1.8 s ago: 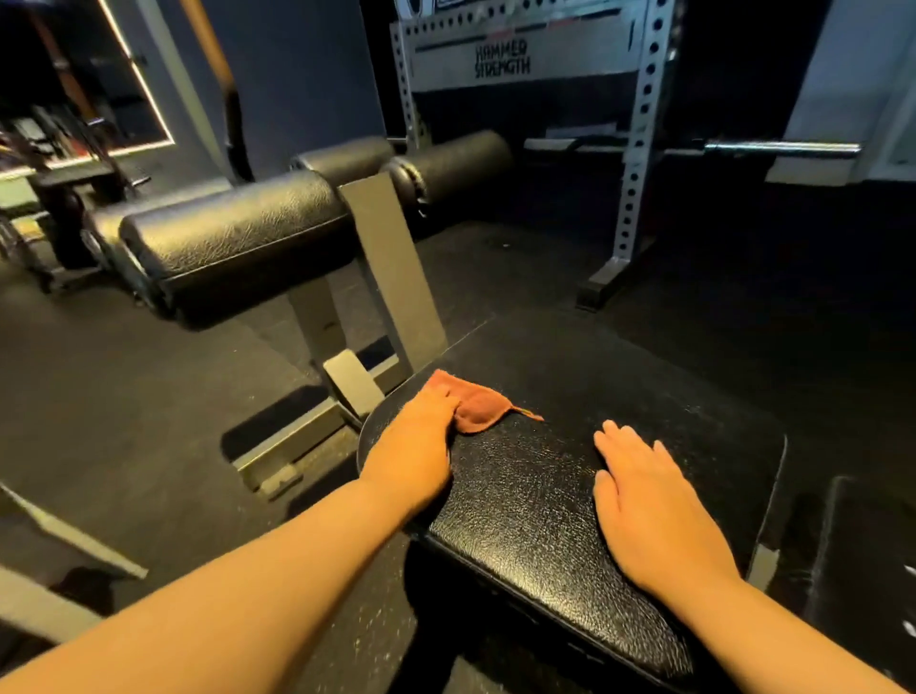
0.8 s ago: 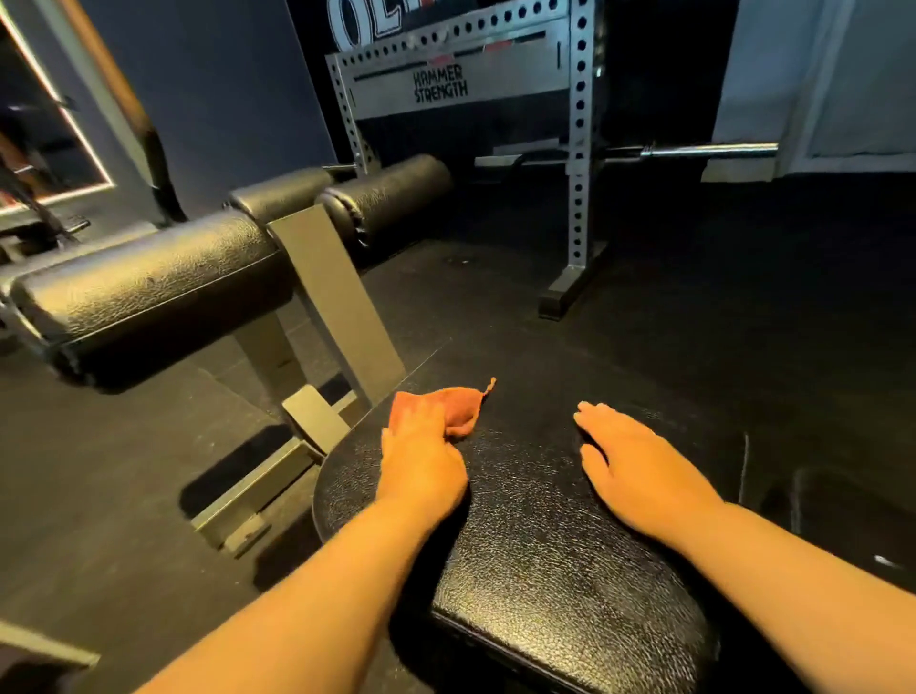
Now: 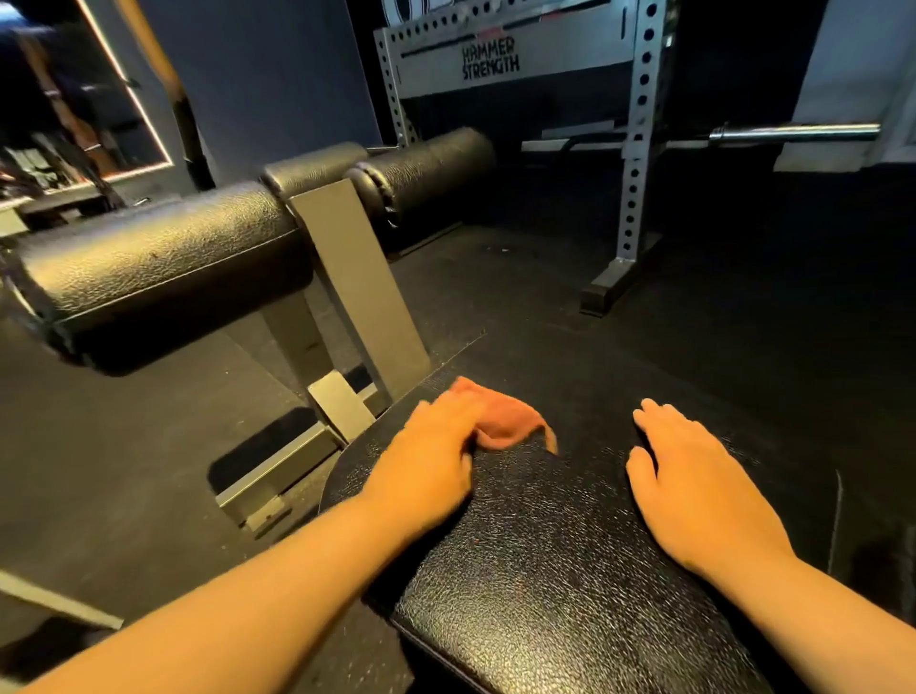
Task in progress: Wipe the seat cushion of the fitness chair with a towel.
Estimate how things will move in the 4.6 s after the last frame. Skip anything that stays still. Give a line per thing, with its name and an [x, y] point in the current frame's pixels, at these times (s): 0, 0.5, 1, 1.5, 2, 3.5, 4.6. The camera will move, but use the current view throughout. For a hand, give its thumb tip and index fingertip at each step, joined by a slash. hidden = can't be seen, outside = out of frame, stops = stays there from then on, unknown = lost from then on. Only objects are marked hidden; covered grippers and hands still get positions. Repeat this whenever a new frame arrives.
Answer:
small orange towel: [492, 414] [462, 392] [503, 370] [522, 355] [528, 341] [571, 339] [554, 363]
left hand: [461, 442]/[502, 410] [435, 416]/[481, 389] [475, 391]/[515, 360] [498, 376]/[532, 358] [513, 366]/[550, 338] [555, 359]/[584, 342] [560, 393]/[600, 373]
right hand: [636, 445]/[637, 400] [633, 441]/[637, 397] [632, 438]/[638, 390] [634, 437]/[638, 389] [639, 435]/[657, 387] [684, 428]/[677, 386] [687, 431]/[680, 392]

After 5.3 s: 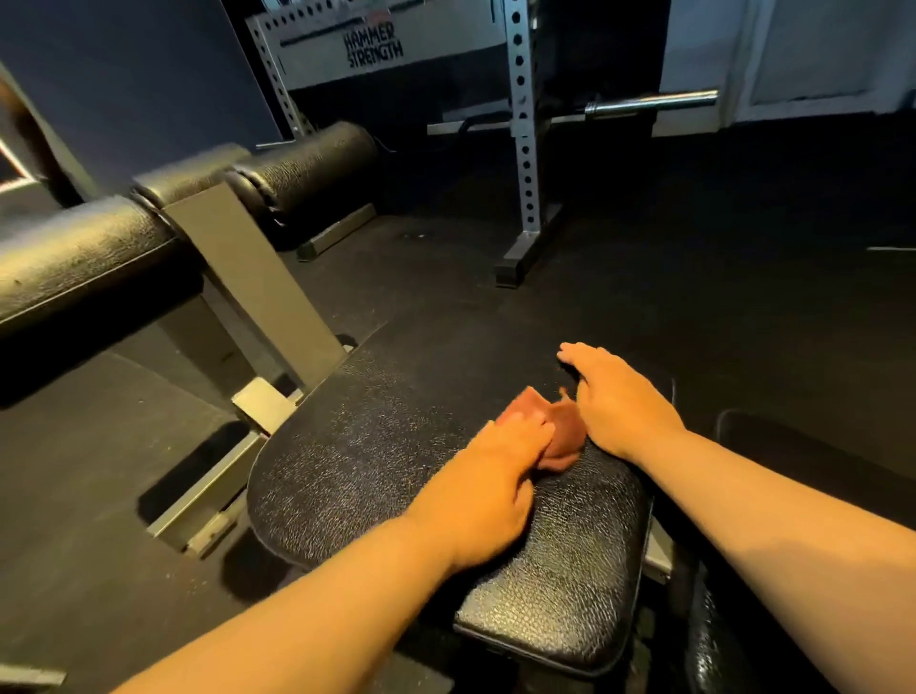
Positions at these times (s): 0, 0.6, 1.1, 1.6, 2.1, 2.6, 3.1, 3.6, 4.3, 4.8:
small orange towel: [548, 425] [495, 413] [550, 367] [489, 388] [528, 450] [540, 434] [548, 405] [579, 394] [497, 451] [458, 458]
left hand: [515, 480]/[561, 425] [513, 445]/[532, 412] [453, 468]/[463, 412] [464, 451]/[469, 400] [465, 453]/[468, 401] [458, 464]/[470, 415] [439, 467]/[449, 416] [436, 471]/[447, 422] [429, 472]/[442, 425] [422, 473]/[440, 429]
right hand: [584, 383]/[559, 351] [488, 459]/[479, 408] [549, 402]/[550, 381] [510, 410]/[493, 394] [568, 471]/[521, 457] [576, 463]/[547, 435] [576, 436]/[548, 407] [603, 423]/[575, 397] [534, 471]/[501, 444] [492, 484]/[460, 452]

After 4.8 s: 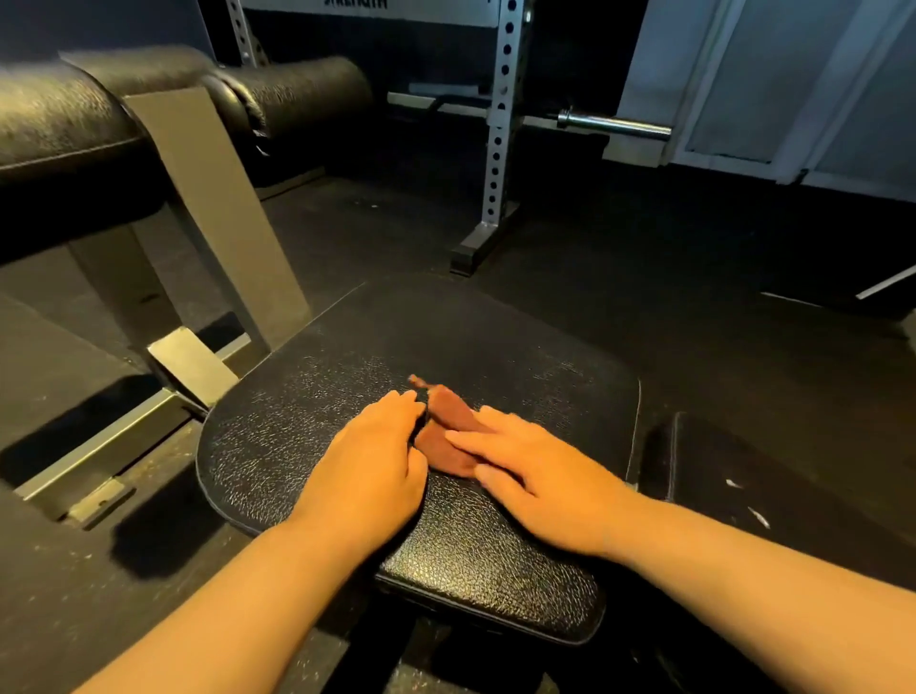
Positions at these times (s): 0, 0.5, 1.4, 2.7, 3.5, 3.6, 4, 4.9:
small orange towel: [448, 432] [428, 411] [361, 380] [314, 315] [291, 330] [258, 359] [248, 386] [202, 451]
left hand: [408, 445]/[427, 401] [388, 422]/[400, 378] [323, 401]/[327, 354] [303, 391]/[298, 347] [256, 410]/[270, 366] [248, 412]/[271, 373] [219, 427]/[233, 386] [179, 486]/[196, 470]
right hand: [481, 460]/[450, 426] [462, 436]/[431, 402] [392, 400]/[356, 379] [336, 331]/[310, 326] [311, 352]/[287, 345] [282, 387]/[247, 360] [277, 412]/[240, 386] [226, 480]/[186, 454]

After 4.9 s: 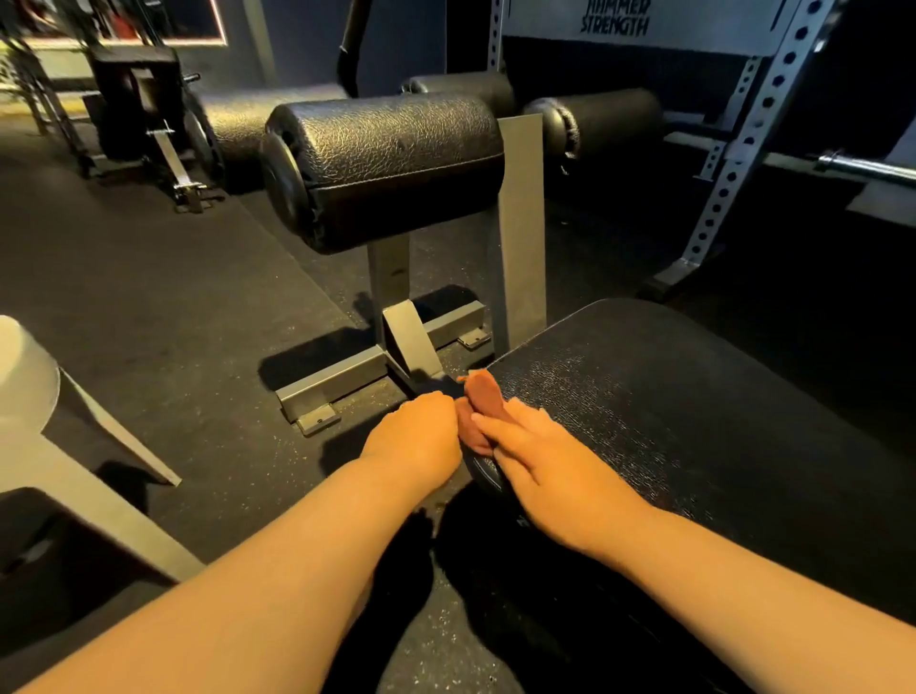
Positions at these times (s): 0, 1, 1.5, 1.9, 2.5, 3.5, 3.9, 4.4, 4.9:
small orange towel: [481, 414] [619, 497] [770, 498] [763, 514] [789, 527] [690, 553] [686, 538] [669, 529] [680, 474]
left hand: [445, 434]/[453, 425] [514, 472]/[539, 415] [615, 544]/[644, 496] [644, 543]/[674, 497] [642, 551]/[682, 491] [662, 539]/[683, 494] [651, 526]/[673, 479] [628, 508]/[634, 493] [611, 493]/[628, 446]
right hand: [496, 444]/[467, 411] [661, 544]/[620, 503] [798, 549]/[767, 499] [804, 566]/[762, 516] [805, 590]/[770, 533] [703, 614]/[668, 544] [704, 592]/[660, 540] [698, 585]/[658, 526] [709, 519]/[679, 474]

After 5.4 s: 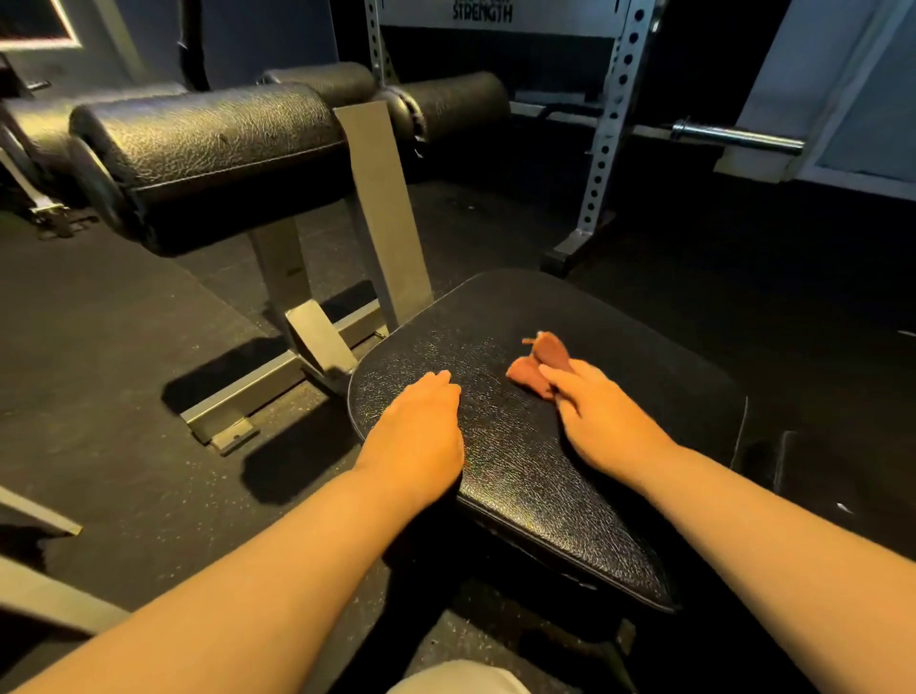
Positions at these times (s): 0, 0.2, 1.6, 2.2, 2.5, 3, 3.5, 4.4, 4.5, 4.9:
small orange towel: [541, 366] [484, 363] [462, 387] [460, 328] [429, 349] [431, 378] [470, 435] [588, 500] [596, 493] [576, 473]
left hand: [450, 416]/[456, 370] [443, 413]/[454, 390] [409, 401]/[417, 382] [392, 391]/[403, 371] [386, 379]/[396, 351] [391, 385]/[402, 363] [401, 398]/[419, 362] [499, 475]/[516, 435] [511, 477]/[532, 429] [536, 474]/[551, 453]
right hand: [560, 399]/[534, 380] [504, 393]/[476, 380] [498, 411]/[467, 383] [482, 360]/[455, 352] [460, 372]/[427, 351] [459, 410]/[426, 379] [507, 473]/[466, 433] [624, 552]/[578, 499] [636, 538]/[594, 490] [602, 510]/[562, 470]

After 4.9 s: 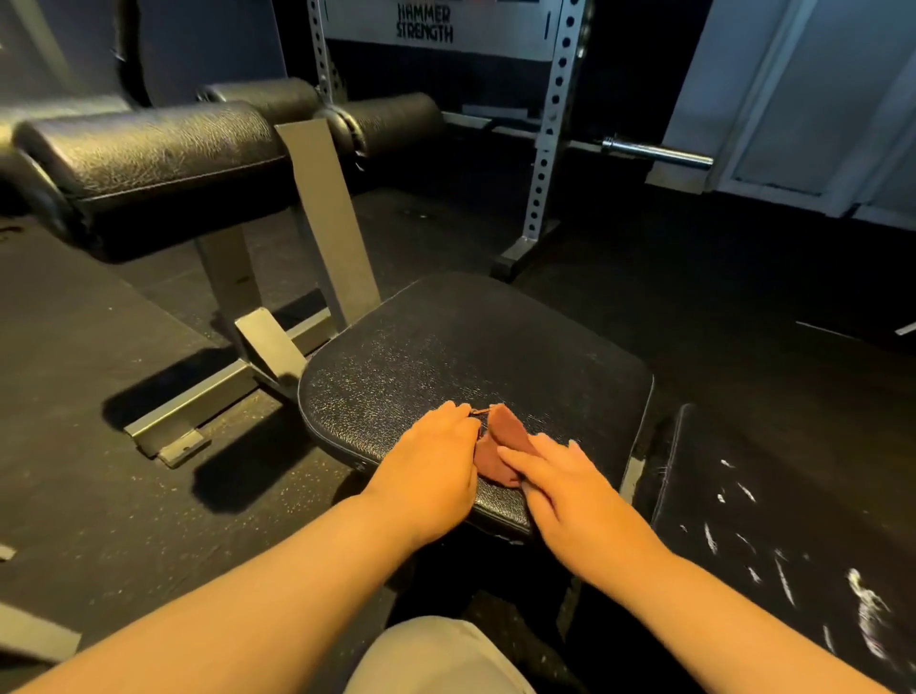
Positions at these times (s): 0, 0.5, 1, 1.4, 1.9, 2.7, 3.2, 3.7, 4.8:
small orange towel: [502, 445] [490, 458] [482, 420] [463, 396] [481, 396] [459, 345] [554, 343] [599, 354] [556, 313]
left hand: [469, 448]/[483, 431] [469, 416]/[473, 392] [504, 453]/[482, 406] [489, 426]/[468, 382] [495, 424]/[485, 393] [471, 363]/[462, 339] [565, 361]/[556, 349] [588, 367]/[600, 343] [551, 331]/[550, 330]
right hand: [525, 475]/[491, 443] [524, 426]/[508, 401] [530, 432]/[518, 398] [545, 432]/[539, 394] [562, 409]/[547, 375] [568, 391]/[563, 364] [601, 391]/[605, 369] [609, 387]/[604, 362] [611, 385]/[624, 352]

